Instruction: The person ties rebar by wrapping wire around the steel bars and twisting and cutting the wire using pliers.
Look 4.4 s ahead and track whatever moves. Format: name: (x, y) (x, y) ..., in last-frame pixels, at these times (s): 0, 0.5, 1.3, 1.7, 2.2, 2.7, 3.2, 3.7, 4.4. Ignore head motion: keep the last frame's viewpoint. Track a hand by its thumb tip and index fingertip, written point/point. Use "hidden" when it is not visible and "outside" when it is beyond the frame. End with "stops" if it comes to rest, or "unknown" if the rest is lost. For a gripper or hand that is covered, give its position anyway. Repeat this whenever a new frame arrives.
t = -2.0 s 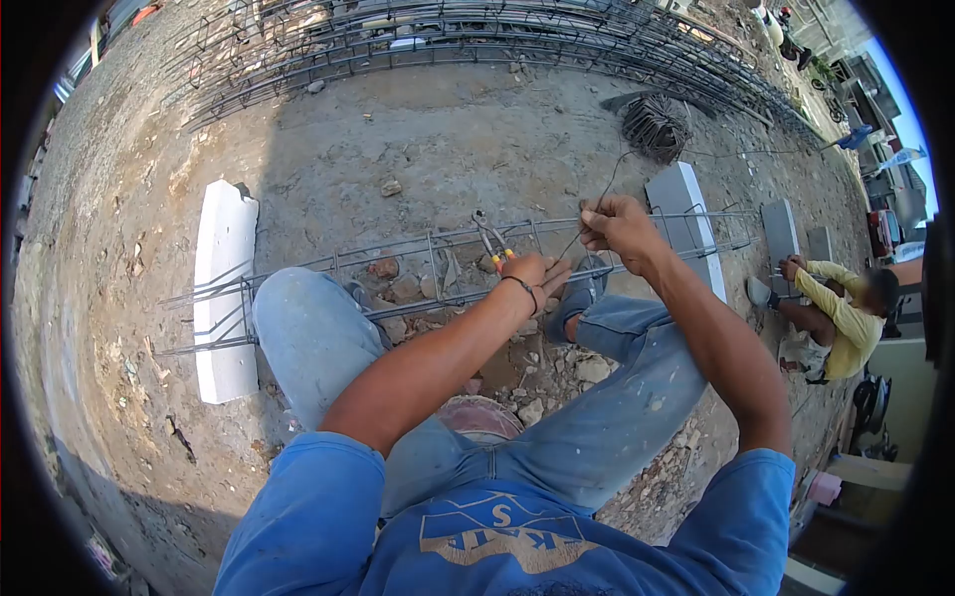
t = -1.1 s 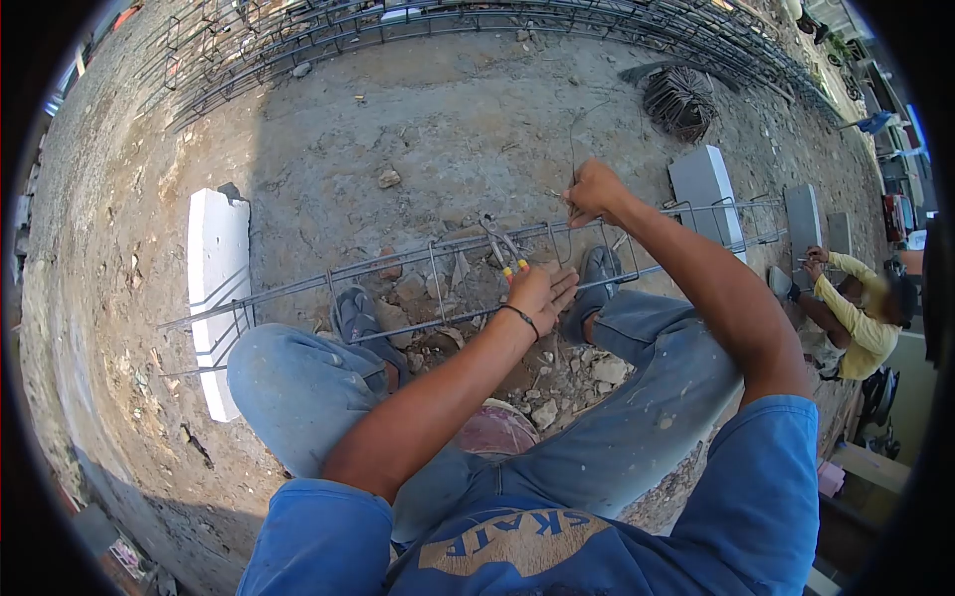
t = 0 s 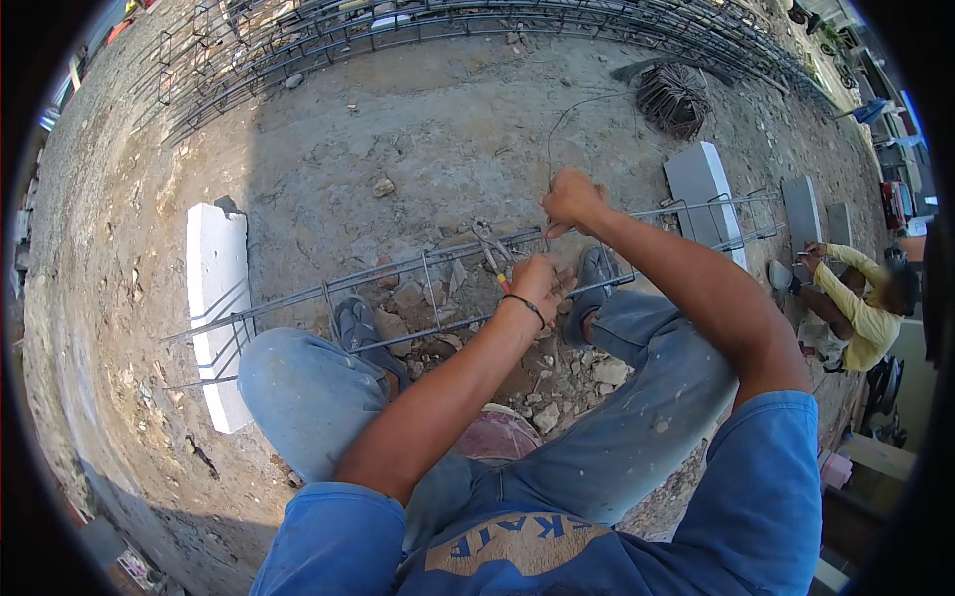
thin tie wire: (549, 152) (550, 145) (575, 146) (587, 150) (559, 130) (572, 169) (593, 217) (612, 231) (503, 134)
left hand: (555, 260)/(553, 259) (559, 271)/(543, 252) (541, 232)/(539, 231) (545, 228)/(536, 232) (541, 227)/(533, 234) (539, 232)/(532, 233) (551, 236)/(537, 232) (553, 239)/(541, 233) (539, 211)/(536, 207)
right hand: (544, 196)/(559, 201) (549, 200)/(552, 209) (553, 195)/(563, 202) (558, 198)/(559, 202) (536, 199)/(538, 205) (515, 213)/(521, 217) (536, 206)/(541, 211) (545, 206)/(546, 211) (553, 210)/(553, 212)

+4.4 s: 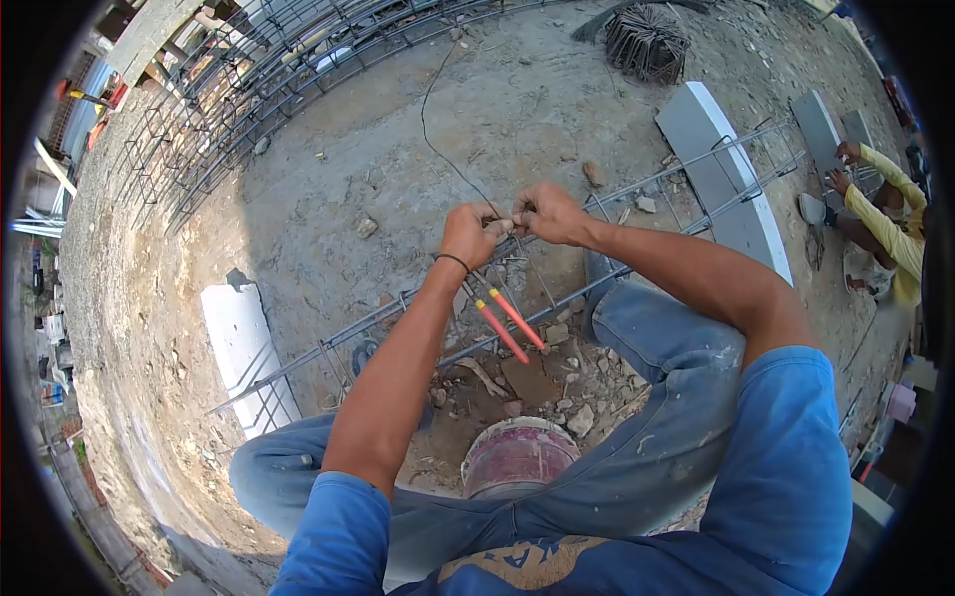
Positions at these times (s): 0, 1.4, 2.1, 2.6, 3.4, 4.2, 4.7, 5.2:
thin tie wire: (440, 153) (487, 133) (486, 128) (456, 137) (479, 171) (598, 166) (559, 227) (507, 279)
left hand: (504, 224)/(500, 220) (507, 222)/(506, 226) (511, 223)/(508, 226) (503, 219)/(500, 223) (493, 216)/(496, 216) (413, 241)/(405, 222) (245, 325)/(258, 297) (210, 281)/(226, 253)
right hand: (520, 219)/(520, 220) (528, 246)/(526, 223) (516, 236)/(509, 232) (507, 232)/(507, 224) (516, 233)/(511, 232) (505, 232)/(501, 224) (507, 221)/(512, 231) (433, 326)/(438, 300)

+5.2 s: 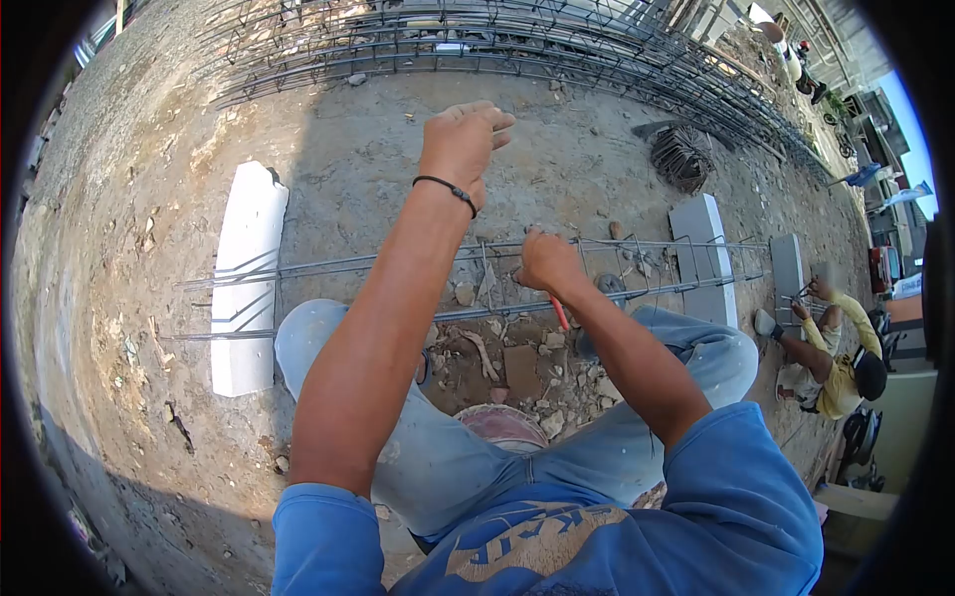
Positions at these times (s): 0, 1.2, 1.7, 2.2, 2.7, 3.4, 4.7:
pliers with red and yellow handles: (546, 277) (744, 201) (693, 198) (607, 201) (598, 195) (619, 226) (620, 210)
thin tie wire: (600, 247) (544, 211) (499, 203) (497, 195) (493, 194) (516, 159) (557, 276)
left hand: (496, 109)/(495, 106) (578, 218)/(579, 205) (559, 217)/(561, 227) (558, 217)/(558, 230) (561, 216)/(559, 228) (557, 215)/(558, 225) (594, 253)/(571, 252)
right hand: (527, 264)/(535, 248) (753, 193)/(742, 194) (704, 211)/(703, 202) (617, 191)/(593, 180) (600, 184)/(585, 180) (622, 212)/(628, 206) (627, 216)/(635, 204)

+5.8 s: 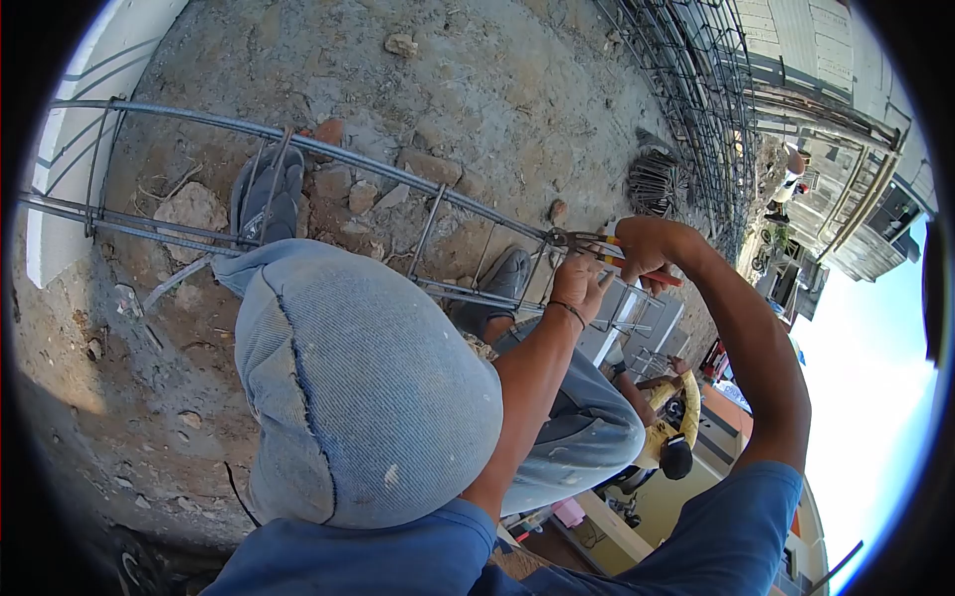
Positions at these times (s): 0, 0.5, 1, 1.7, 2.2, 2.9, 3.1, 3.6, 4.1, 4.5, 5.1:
pliers with red and yellow handles: (609, 249) (601, 236) (601, 250) (595, 255) (589, 251) (658, 288) (657, 316) (585, 295) (556, 297) (556, 301) (513, 295)
thin tie wire: hidden hidden hidden (590, 260) hidden hidden hidden (430, 258) (432, 259) (430, 262) (442, 319)
left hand: (603, 264)/(593, 230) (588, 219)/(612, 220) (603, 232)/(613, 240) (592, 229)/(600, 236) (590, 227)/(598, 239) (659, 247)/(647, 251) (659, 273)/(649, 268) (434, 278)/(423, 268) (427, 281)/(429, 276) (428, 285)/(431, 274) (433, 337)/(442, 328)
right hand: (636, 281)/(634, 270) (641, 242)/(640, 221) (628, 290)/(638, 292) (628, 281)/(632, 279) (624, 270)/(633, 255) (636, 322)/(623, 310) (630, 330)/(615, 320) (570, 317)/(569, 324) (547, 306)/(533, 322) (551, 305)/(535, 321) (502, 319)/(530, 312)

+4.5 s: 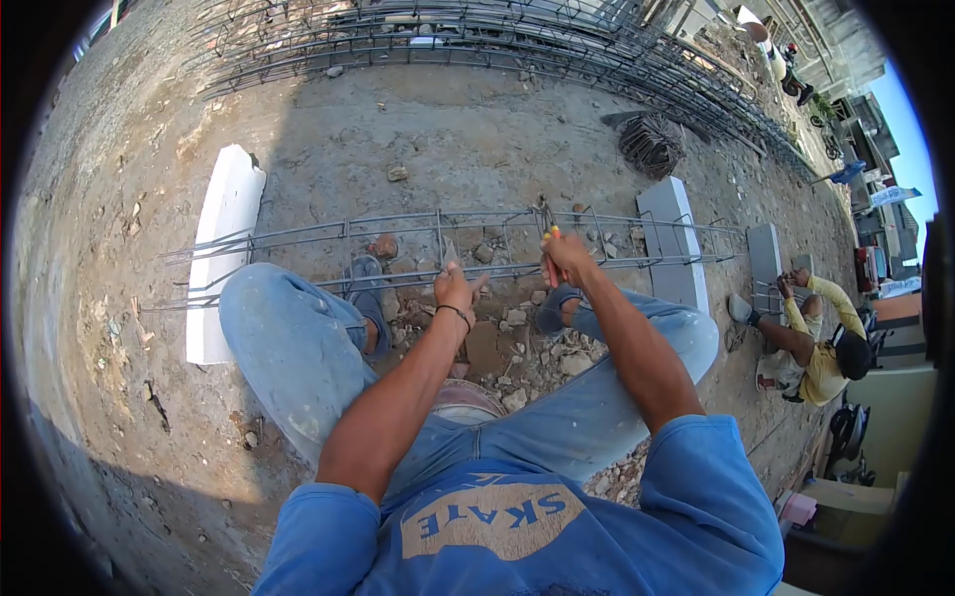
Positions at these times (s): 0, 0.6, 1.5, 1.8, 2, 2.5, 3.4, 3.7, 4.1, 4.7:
pliers with red and yellow handles: (549, 234) (510, 243) (505, 243) (505, 243) (500, 241) (514, 245) (388, 220) (348, 201) (346, 204) (470, 171)
thin tie wire: (448, 250) (453, 263) (461, 291) (440, 283) (481, 263) (524, 240) (370, 178) (343, 154) (350, 155) (489, 133)
left hand: (450, 260)/(459, 263) (449, 272)/(465, 277) (348, 271)/(342, 270) (357, 280)/(353, 282) (362, 280)/(356, 284) (362, 281)/(350, 284) (363, 282)/(340, 286) (366, 282)/(340, 288) (370, 283)/(339, 286) (374, 285)/(340, 289)
right hand: (545, 236)/(543, 255) (509, 259)/(529, 247) (469, 282)/(457, 291) (435, 290)/(427, 300) (483, 256)/(478, 246) (513, 269)/(524, 250) (395, 218)/(395, 214) (366, 214)/(367, 211) (364, 224)/(369, 221) (486, 193)/(483, 174)

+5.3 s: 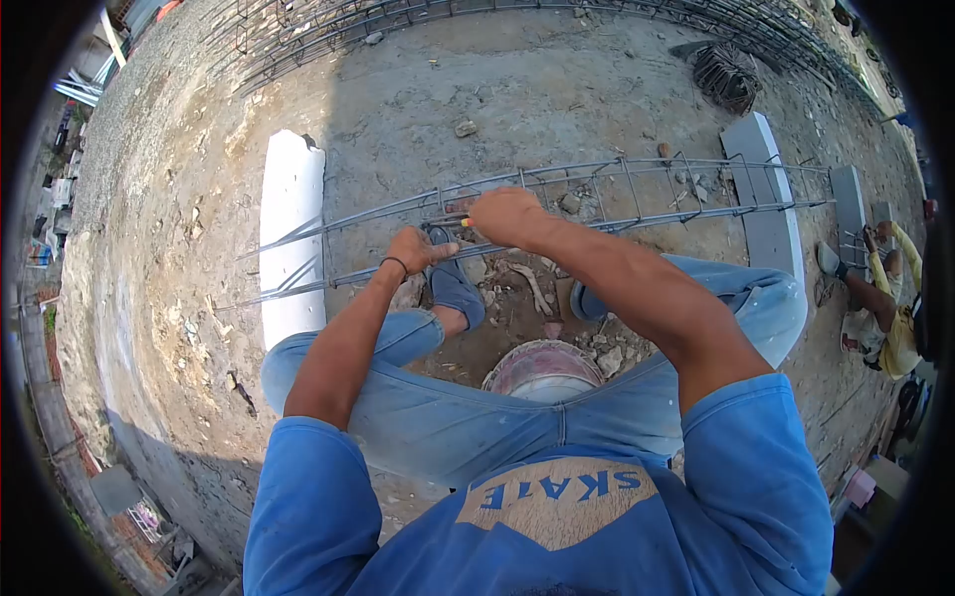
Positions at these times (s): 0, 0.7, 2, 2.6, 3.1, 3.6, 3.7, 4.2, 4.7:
pliers with red and yellow handles: (466, 222) (602, 150) (592, 188) stops
thin tie wire: (518, 171) (640, 135) (549, 363) (490, 316) (456, 310) (430, 282) (394, 238) (387, 298) (439, 253)
left hand: (457, 251)/(421, 262) (455, 252)/(425, 259) (452, 250)/(419, 258) (457, 249)/(437, 250) (454, 247)/(436, 251) (456, 245)/(444, 245) stops
right hand: (479, 217)/(484, 211) (611, 183)/(633, 164) (470, 335)/(461, 338) (446, 266)/(442, 265) (452, 263)/(447, 267) (456, 259)/(450, 258) (459, 258)/(452, 259) (449, 234)/(457, 236) (456, 233)/(461, 233)

